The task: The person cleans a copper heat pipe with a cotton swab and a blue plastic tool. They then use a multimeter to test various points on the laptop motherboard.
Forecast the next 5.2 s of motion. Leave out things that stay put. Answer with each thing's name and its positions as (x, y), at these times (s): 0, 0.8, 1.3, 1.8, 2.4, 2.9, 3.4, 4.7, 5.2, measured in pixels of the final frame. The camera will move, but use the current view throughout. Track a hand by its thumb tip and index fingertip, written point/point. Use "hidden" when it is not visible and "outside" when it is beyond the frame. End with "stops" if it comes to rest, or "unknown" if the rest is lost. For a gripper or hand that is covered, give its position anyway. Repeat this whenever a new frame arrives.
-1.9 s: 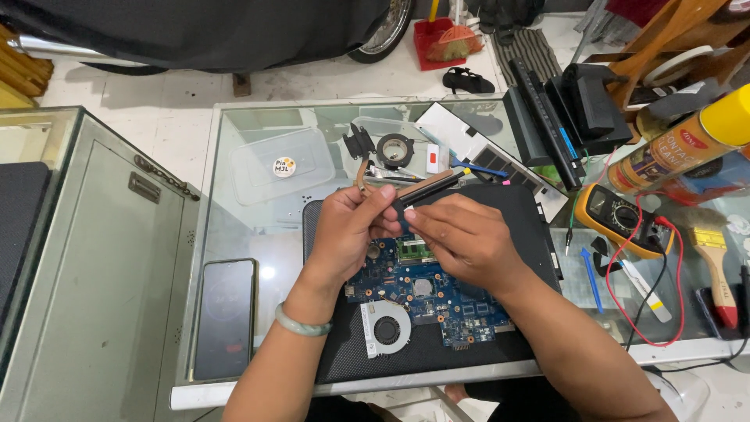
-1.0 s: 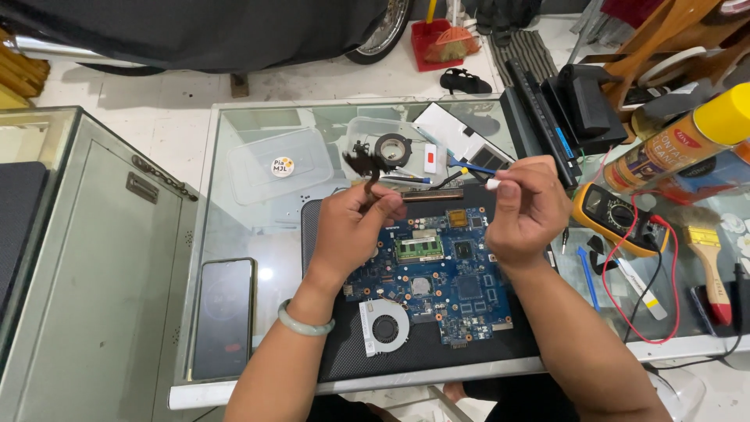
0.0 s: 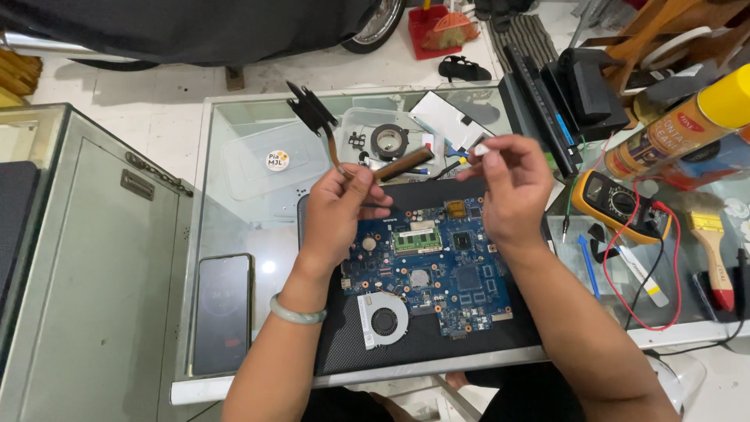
copper heat pipe with heatsink: (366, 173) (329, 159) (346, 168) (355, 165) (359, 168) (360, 166) (364, 170) (386, 188) (380, 183)
blue plastic pry tool: (457, 152) (461, 154) (463, 155) (422, 160) (424, 158) (390, 192) (403, 191) (465, 162) (451, 160)
left hand: (365, 169)/(372, 179) (321, 156)/(338, 166) (341, 161)/(352, 172) (347, 161)/(354, 178) (351, 162)/(358, 178) (351, 165)/(357, 181) (359, 166)/(362, 186) (388, 180)/(390, 195) (375, 176)/(384, 168)
right hand: (491, 152)/(487, 144) (456, 130)/(452, 121) (478, 163)/(477, 160) (447, 189)/(430, 170) (445, 184)/(430, 166) (416, 205)/(394, 195) (432, 196)/(410, 190) (437, 170)/(450, 153) (429, 174)/(437, 156)

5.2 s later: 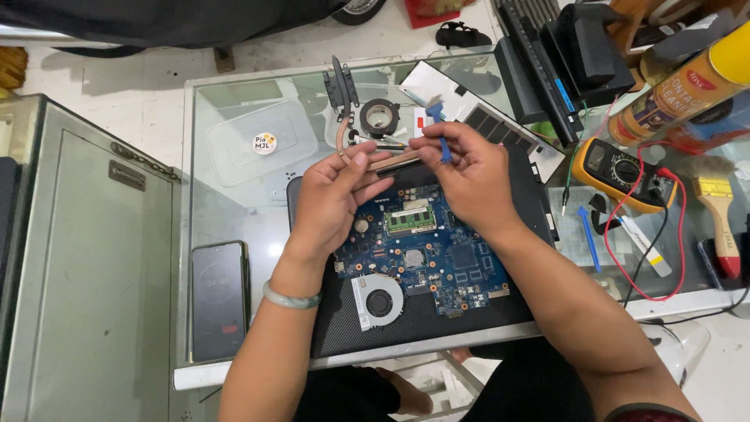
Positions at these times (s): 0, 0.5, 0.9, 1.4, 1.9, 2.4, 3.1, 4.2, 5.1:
copper heat pipe with heatsink: (369, 163) (351, 145) (348, 142) (351, 148) (357, 150) stops
blue plastic pry tool: (442, 135) (389, 185) (435, 146) (435, 153) (431, 148) (426, 165) (442, 145) (442, 143) (419, 167)
left hand: (363, 155)/(374, 147) (337, 148)/(349, 145) (330, 140)/(347, 139) (335, 143)/(356, 145) (345, 143)/(363, 146) (354, 146)/(370, 148) stops
right hand: (418, 150)/(426, 131) (390, 201)/(369, 180) (436, 160)/(417, 134) (434, 155)/(414, 139) (439, 153)/(416, 147) (428, 169)/(408, 162) (451, 141)/(422, 140) (449, 139)/(420, 139) (417, 168)/(395, 164)

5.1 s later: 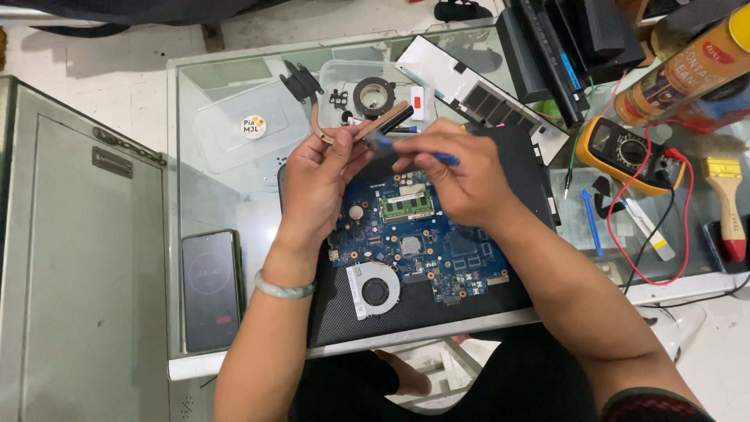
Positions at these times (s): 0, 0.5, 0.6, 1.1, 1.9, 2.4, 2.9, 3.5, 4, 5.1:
copper heat pipe with heatsink: (354, 134) (355, 132) (355, 133) (348, 131) (376, 126) (364, 80) (359, 67) (369, 77) stops
blue plastic pry tool: (416, 150) (433, 144) (411, 158) (431, 133) (475, 91) (422, 94) (382, 96) (506, 80) (436, 69) (404, 101)
left hand: (346, 127)/(359, 128) (346, 126)/(361, 127) (348, 125)/(362, 126) (344, 125)/(357, 126) (357, 134)/(359, 119) (297, 150)/(298, 140) (301, 152)/(298, 152) (316, 151)/(316, 141) (318, 156)/(327, 150) (316, 170)/(313, 157)
right hand: (414, 151)/(390, 147) (432, 144)/(408, 135) (404, 160)/(387, 154) (425, 131)/(410, 129) (439, 119)/(439, 104) (414, 110)/(405, 107) (394, 117)/(388, 112) (481, 65)/(479, 72) (436, 66)/(443, 67) (503, 209)/(508, 181)

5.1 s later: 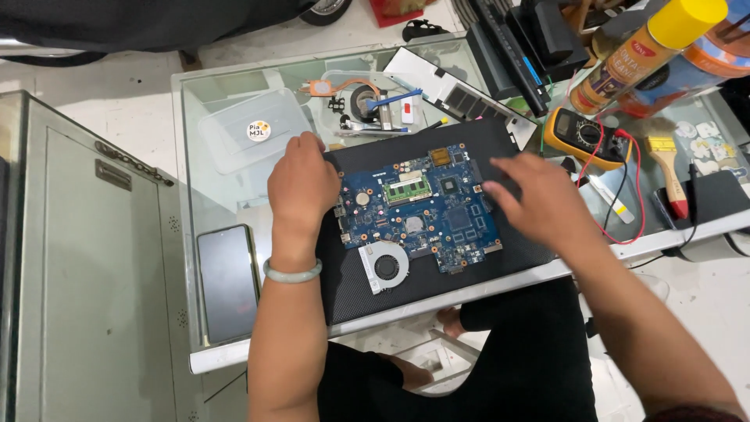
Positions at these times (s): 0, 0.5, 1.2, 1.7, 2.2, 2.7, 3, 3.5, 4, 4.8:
red multimeter probe with lead: hidden hidden hidden hidden hidden (675, 143) (675, 129) (702, 181) (631, 142) (555, 129)
black multimeter probe with lead: hidden hidden hidden hidden hidden hidden hidden hidden (526, 186) (384, 174)
left hand: (321, 164)/(316, 153) (338, 170)/(329, 169) (352, 161)/(348, 144) (344, 156)/(354, 153) (350, 153)/(347, 155) (353, 157)/(349, 159) (350, 156)/(352, 159) (344, 145)/(350, 144) (376, 150)/(386, 148) (390, 182)/(394, 172)
right hand: (489, 185)/(491, 162) (478, 233)/(495, 215) (552, 211)/(545, 199) (644, 119)/(627, 102) (616, 118)/(620, 112) (683, 105)/(678, 102) (656, 141)/(663, 123) (687, 186)/(704, 196) (573, 169)/(552, 176) (476, 148)/(470, 145)

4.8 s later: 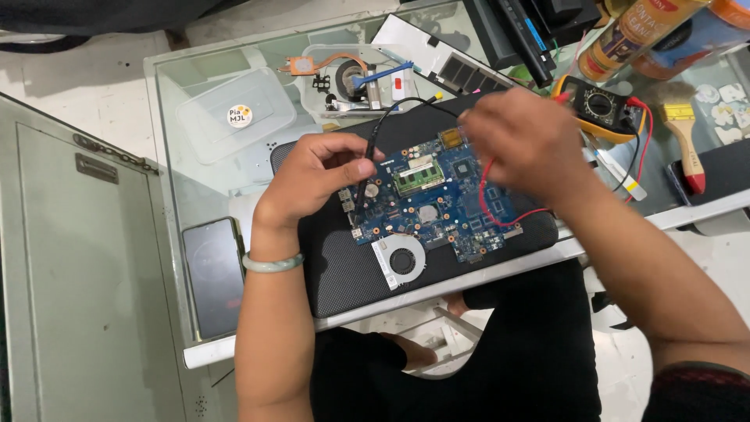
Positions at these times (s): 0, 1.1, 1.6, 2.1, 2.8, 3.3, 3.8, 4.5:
yellow and black multimeter: (599, 109) (490, 74) (468, 90) (515, 133) (487, 137) stops
red multimeter probe with lead: (557, 101) hidden hidden hidden (532, 127) (556, 165) (509, 155) (450, 96)
black multimeter probe with lead: (369, 158) (316, 204) (330, 202) (336, 196) (352, 140) (343, 111) (341, 110) (364, 125)
blue laptop motherboard with fan: (430, 200) (430, 200) (430, 200) (435, 197) (406, 208) stops
left hand: (376, 166)/(380, 156) (310, 212)/(329, 197) (327, 216)/(345, 197) (340, 217)/(350, 198) (360, 143)/(366, 136) (349, 103)/(356, 96) (312, 101)/(316, 100) (359, 120)/(370, 125)
right hand: (469, 125)/(462, 123) (455, 85)/(520, 64) (434, 99)/(494, 90) (483, 139)/(539, 122) (538, 131)/(510, 131) (560, 232)/(516, 195) (514, 164)/(514, 146) (457, 97)/(460, 101)

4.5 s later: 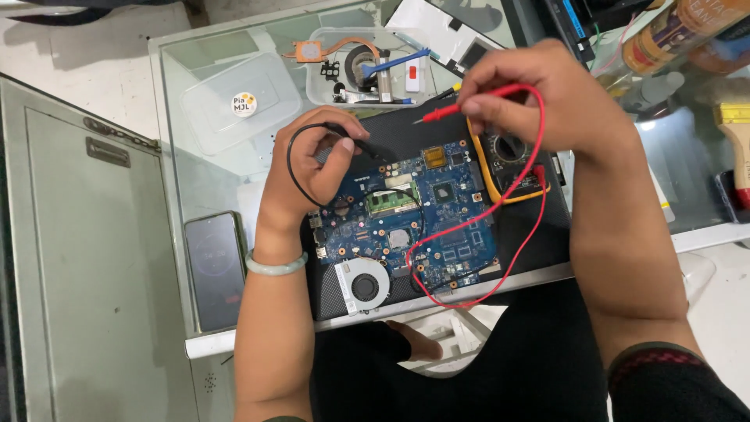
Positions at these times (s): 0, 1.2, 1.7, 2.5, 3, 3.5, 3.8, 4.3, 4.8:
red multimeter probe with lead: (459, 108) (436, 183) (460, 201) (449, 208) (451, 202) (433, 219) stops
black multimeter probe with lead: (355, 142) (363, 163) (379, 186) (407, 173) (405, 165) (405, 170) stops
left hand: (348, 137)/(362, 141) (361, 155)/(372, 165) (379, 183)/(392, 192) (400, 170)/(416, 169) (399, 166)/(415, 160) (400, 168)/(416, 164) (401, 171)/(416, 167) stops
right hand: (467, 111)/(471, 114) (456, 196)/(442, 196) (467, 192)/(462, 204) (464, 217)/(453, 225) (461, 221)/(452, 222) (432, 245)/(422, 249) stops

